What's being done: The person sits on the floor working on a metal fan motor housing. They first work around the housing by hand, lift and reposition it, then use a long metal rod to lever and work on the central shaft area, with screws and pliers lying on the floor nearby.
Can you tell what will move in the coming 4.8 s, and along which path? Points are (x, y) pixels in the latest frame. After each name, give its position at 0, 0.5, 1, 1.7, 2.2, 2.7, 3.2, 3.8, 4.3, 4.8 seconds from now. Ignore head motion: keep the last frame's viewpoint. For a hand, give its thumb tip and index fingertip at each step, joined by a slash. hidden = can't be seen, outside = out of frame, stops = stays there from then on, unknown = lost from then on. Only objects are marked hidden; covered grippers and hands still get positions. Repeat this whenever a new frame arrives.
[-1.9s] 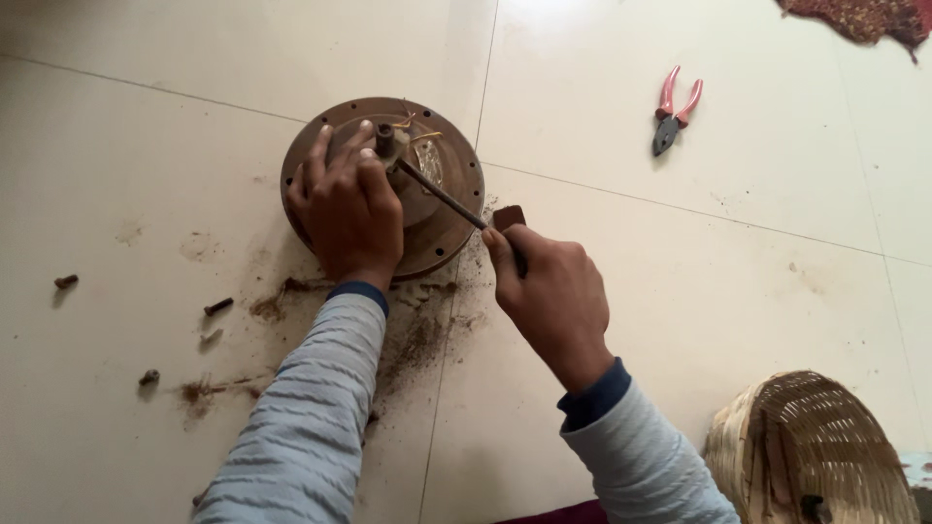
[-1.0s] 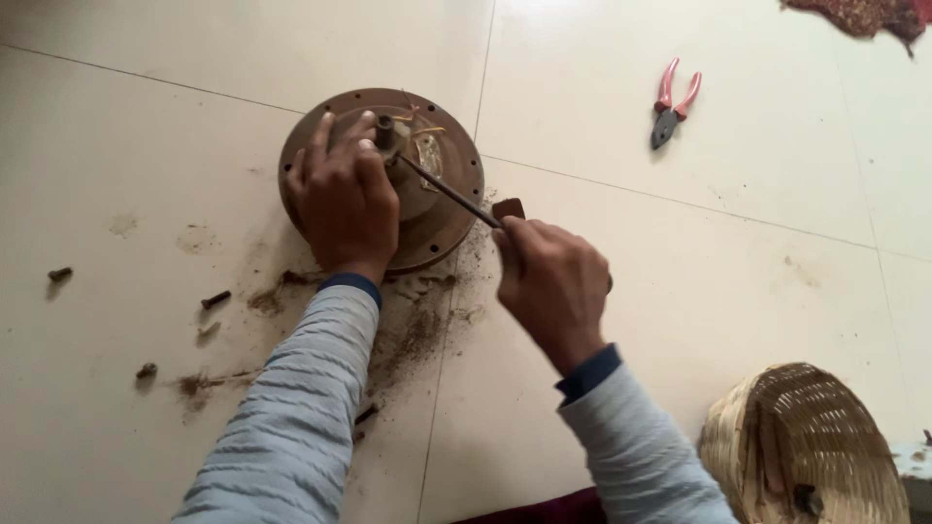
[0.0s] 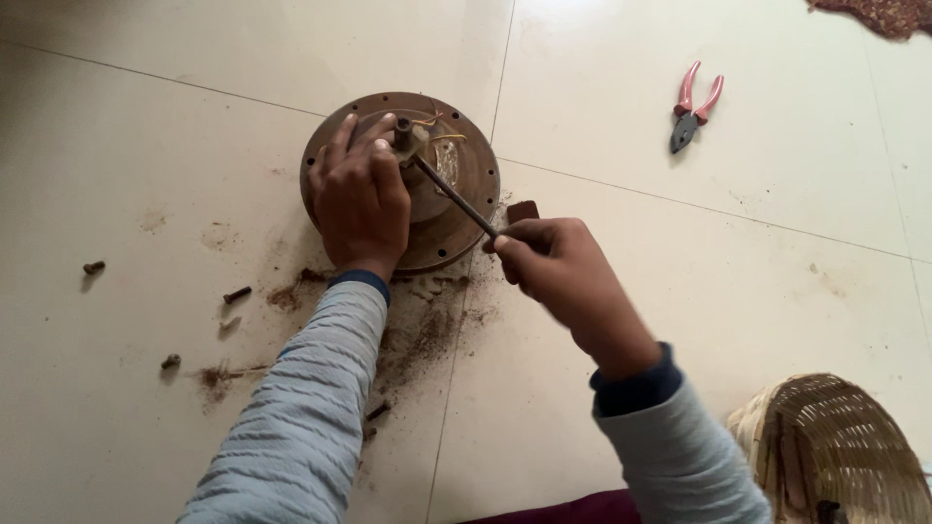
long metal rod with loop handle: (498, 239) (493, 259) (502, 245) (502, 244) (488, 235) (494, 264) (503, 253) (493, 256) (501, 251) (490, 255)
right hand: (501, 246)/(496, 261) (498, 258)/(474, 231) (508, 243)/(483, 227) (499, 241)/(477, 228) (494, 249)/(490, 224) (494, 254)/(471, 262) (508, 239)/(475, 239) (495, 239)/(463, 245) (497, 227)/(509, 246) (487, 234)/(481, 256)

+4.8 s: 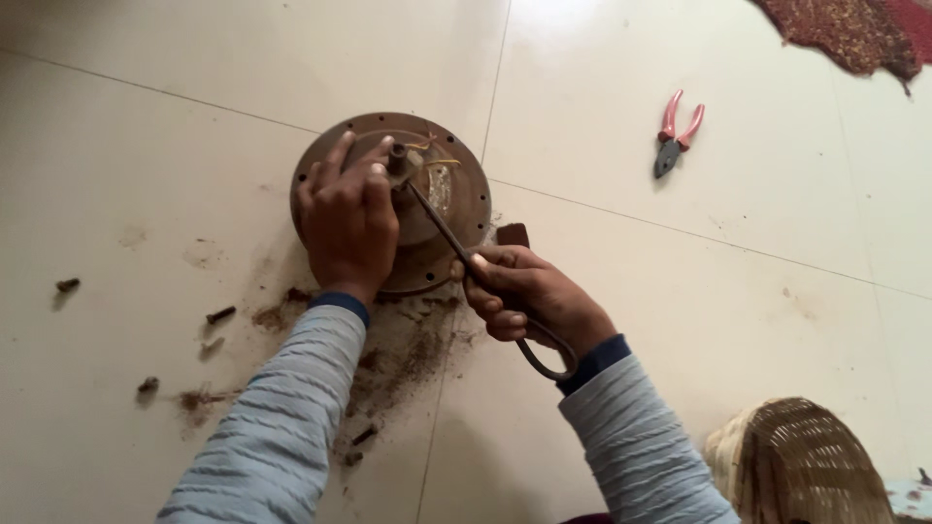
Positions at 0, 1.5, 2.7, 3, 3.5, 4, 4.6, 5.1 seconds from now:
long metal rod with loop handle: (479, 277) (479, 278) (459, 266) (457, 260) (472, 291) (464, 281) (470, 272) (459, 300)
right hand: (476, 256)/(470, 277) (479, 262)/(454, 270) (459, 274)/(452, 270) (455, 257)/(448, 248) (473, 250)/(436, 243) (450, 253)/(433, 232) (461, 251)/(436, 251) (459, 261)/(438, 227)

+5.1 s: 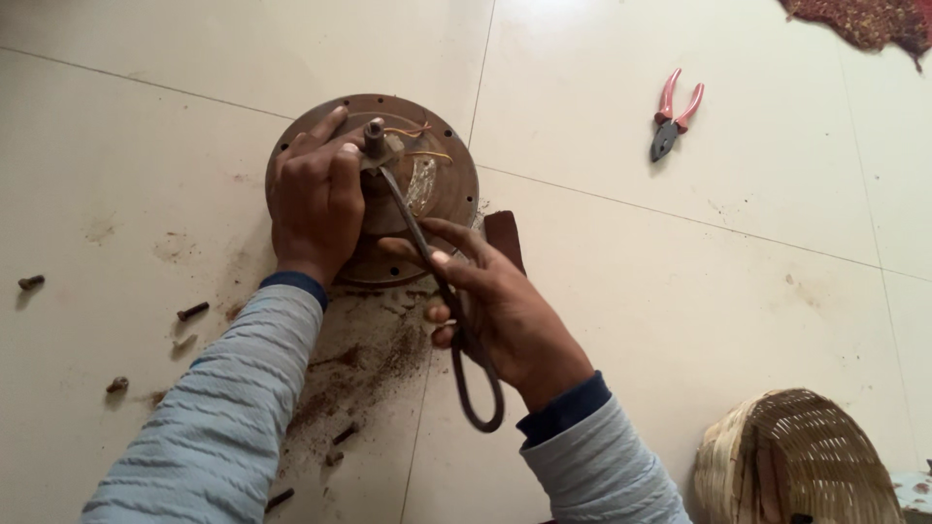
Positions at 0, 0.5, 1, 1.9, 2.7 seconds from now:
right hand: (442, 251)/(423, 216) (442, 260)/(417, 259) (434, 267)/(426, 251) (437, 273)/(414, 258) (437, 270)/(415, 259)

